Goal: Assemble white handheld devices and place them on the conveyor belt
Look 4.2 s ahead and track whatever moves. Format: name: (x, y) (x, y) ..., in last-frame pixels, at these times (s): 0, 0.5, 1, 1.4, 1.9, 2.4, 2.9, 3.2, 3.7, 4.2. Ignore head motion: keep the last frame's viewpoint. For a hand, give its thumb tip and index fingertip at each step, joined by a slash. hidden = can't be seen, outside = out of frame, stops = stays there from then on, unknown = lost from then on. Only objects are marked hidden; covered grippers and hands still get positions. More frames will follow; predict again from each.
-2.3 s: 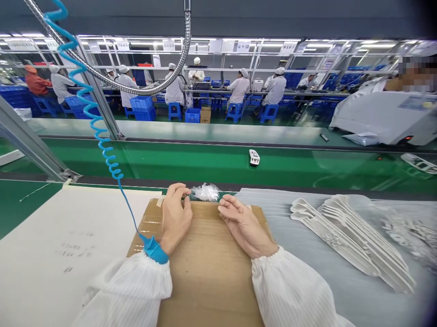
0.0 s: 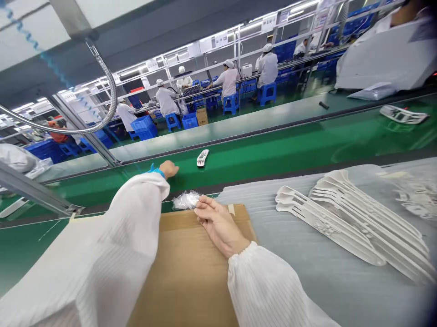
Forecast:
white handheld device body: (202, 158) (195, 167) (148, 242) (141, 232) (112, 223) (110, 229) (111, 234) (104, 234) (111, 230) (133, 237)
white plastic front cover: (326, 224) (326, 224) (326, 224) (326, 224) (326, 224) (304, 216) (173, 210) (175, 214) (174, 214) (178, 227)
right hand: (195, 210)/(201, 201) (196, 211)/(201, 202) (187, 214)/(192, 206) (186, 221)/(189, 230) (192, 201)/(193, 202) (313, 215)/(322, 231) (167, 213)/(179, 196) (183, 211)/(187, 197) (182, 211)/(189, 196) (204, 193)/(195, 206)

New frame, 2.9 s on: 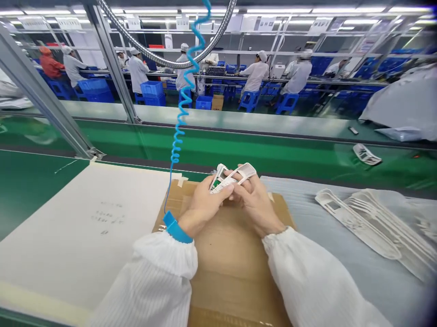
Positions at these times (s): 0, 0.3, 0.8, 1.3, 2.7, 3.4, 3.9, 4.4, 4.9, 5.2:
white handheld device body: (218, 181) (224, 179) (242, 177) (262, 190) (240, 184) (185, 141) (131, 133) stops
white plastic front cover: (233, 179) (241, 182) (247, 182) (257, 195) (237, 185) (184, 141) (131, 133) stops
left hand: (236, 184)/(230, 180) (239, 180)/(233, 190) (233, 184)/(231, 174) (254, 206)/(249, 194) (222, 178)/(223, 199) (185, 151)/(187, 144) (222, 176)/(221, 171) (215, 186)/(217, 181) (211, 184)/(212, 175) (211, 183)/(211, 175)
right hand: (233, 180)/(238, 167) (246, 182)/(242, 170) (247, 182)/(242, 171) (273, 171)/(252, 181) (255, 176)/(234, 177) (247, 179)/(241, 177) (249, 180)/(249, 178) (244, 191)/(248, 178) stops

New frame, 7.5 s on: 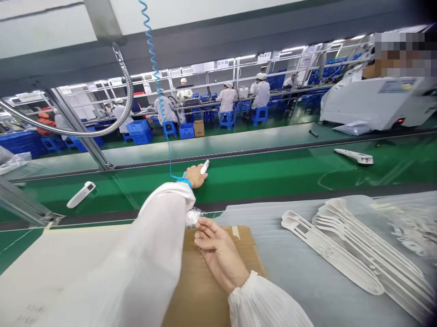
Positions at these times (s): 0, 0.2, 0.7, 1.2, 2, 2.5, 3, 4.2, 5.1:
white handheld device body: (204, 168) (207, 170) (139, 318) (120, 261) (77, 262) (47, 292) (69, 281) (94, 284) (34, 322)
white plastic front cover: (330, 251) (330, 251) (330, 251) (330, 251) (330, 251) (298, 234) (174, 233) (169, 249) (124, 278)
left hand: (204, 176)/(202, 170) (207, 181)/(208, 175) (182, 236)/(189, 215) (174, 243)/(184, 233) (153, 225)/(160, 224) (162, 231)/(165, 230) (176, 242)/(174, 231) (181, 245)/(184, 229) (187, 249)/(181, 226)
right hand: (196, 243)/(200, 222) (197, 239)/(200, 221) (182, 241)/(180, 248) (186, 235)/(193, 223) (201, 214)/(201, 214) (303, 237)/(309, 243) (177, 229)/(190, 207) (190, 232)/(195, 214) (183, 229)/(174, 233)

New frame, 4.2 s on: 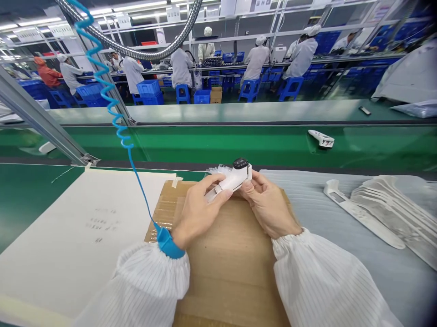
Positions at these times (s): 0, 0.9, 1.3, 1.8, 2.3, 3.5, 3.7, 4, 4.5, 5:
white handheld device body: (230, 180) (218, 190) (221, 189) (197, 159) (120, 139) stops
white plastic front cover: (236, 185) (221, 193) (224, 192) (197, 159) (120, 139) stops
white plastic front cover: (362, 215) (362, 215) (362, 215) (362, 215) (362, 215) (373, 215) (369, 216) (365, 217) (379, 224) (379, 224)
stack of white plastic covers: (396, 209) (396, 209) (396, 209) (396, 209) (396, 209) (412, 213) (402, 212) (392, 211) (396, 210) (396, 210)
left hand: (229, 191)/(229, 179) (238, 194)/(228, 175) (244, 198)/(238, 176) (193, 160)/(193, 155) (190, 159)/(188, 154) (200, 177)/(199, 173) (199, 177)/(198, 173) (199, 177)/(198, 173) (194, 177)/(196, 173) (209, 167)/(209, 171)
right hand: (242, 179)/(240, 168) (237, 175)/(223, 180) (244, 175)/(229, 181) (251, 171)/(238, 174) (246, 173)/(243, 176) (386, 221)/(431, 206) unknown

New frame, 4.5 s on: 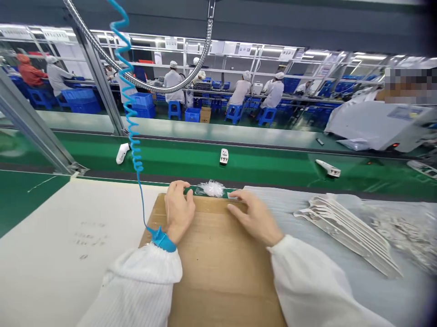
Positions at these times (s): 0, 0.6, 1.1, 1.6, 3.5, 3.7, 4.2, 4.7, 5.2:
white handheld device body: (224, 156) (224, 156) (217, 151) (191, 179) (202, 186) (204, 190) (204, 183) (223, 191) (237, 201)
white plastic front cover: (336, 236) (336, 236) (336, 236) (336, 236) (285, 197) (226, 199) (217, 199) (228, 197) (238, 204)
left hand: (188, 190)/(190, 186) (202, 181)/(201, 185) (221, 157)/(216, 158) (199, 157)/(196, 162) (219, 194)/(214, 192) (224, 199)/(214, 191) (205, 185)/(208, 187) (224, 200)/(221, 191) (236, 213)/(232, 205)
right hand: (232, 203)/(230, 196) (224, 203)/(220, 199) (225, 203)/(222, 204) (226, 202)/(222, 202) (269, 196)/(268, 193) (228, 191)/(228, 194) (227, 195)/(221, 187) (227, 195)/(227, 184) (251, 181)/(234, 193)

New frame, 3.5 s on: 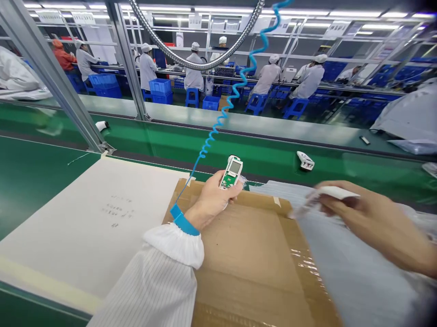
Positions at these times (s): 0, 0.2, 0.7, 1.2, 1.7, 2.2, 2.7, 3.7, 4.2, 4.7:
white handheld device body: (231, 174) (234, 179) (236, 171) (261, 181) (274, 193) (267, 187) (267, 189) (260, 192) (200, 152) (181, 140)
white handheld device body: (305, 161) (305, 161) (305, 161) (305, 161) (305, 161) (305, 161) (305, 161) (305, 161) (305, 161) (238, 144)
white plastic front cover: (321, 197) (251, 192) (243, 190) (256, 189) (267, 198) (257, 191) (259, 192) (256, 191) (200, 152) (181, 140)
left hand: (247, 185)/(240, 182) (251, 190)/(239, 181) (229, 175)/(232, 177) (250, 192)/(246, 182) (262, 207)/(256, 198) (256, 197)/(247, 182) (253, 200)/(251, 186) (248, 184)/(243, 200) (198, 156)/(196, 149) (234, 150)/(227, 152)
right hand: (303, 193)/(300, 191) (254, 183)/(253, 186) (254, 186)/(246, 178) (254, 187)/(253, 176) (283, 175)/(261, 186) (265, 179)/(249, 181) (271, 178)/(264, 183) (262, 182)/(248, 182) (261, 182)/(252, 181) (254, 184)/(248, 183)

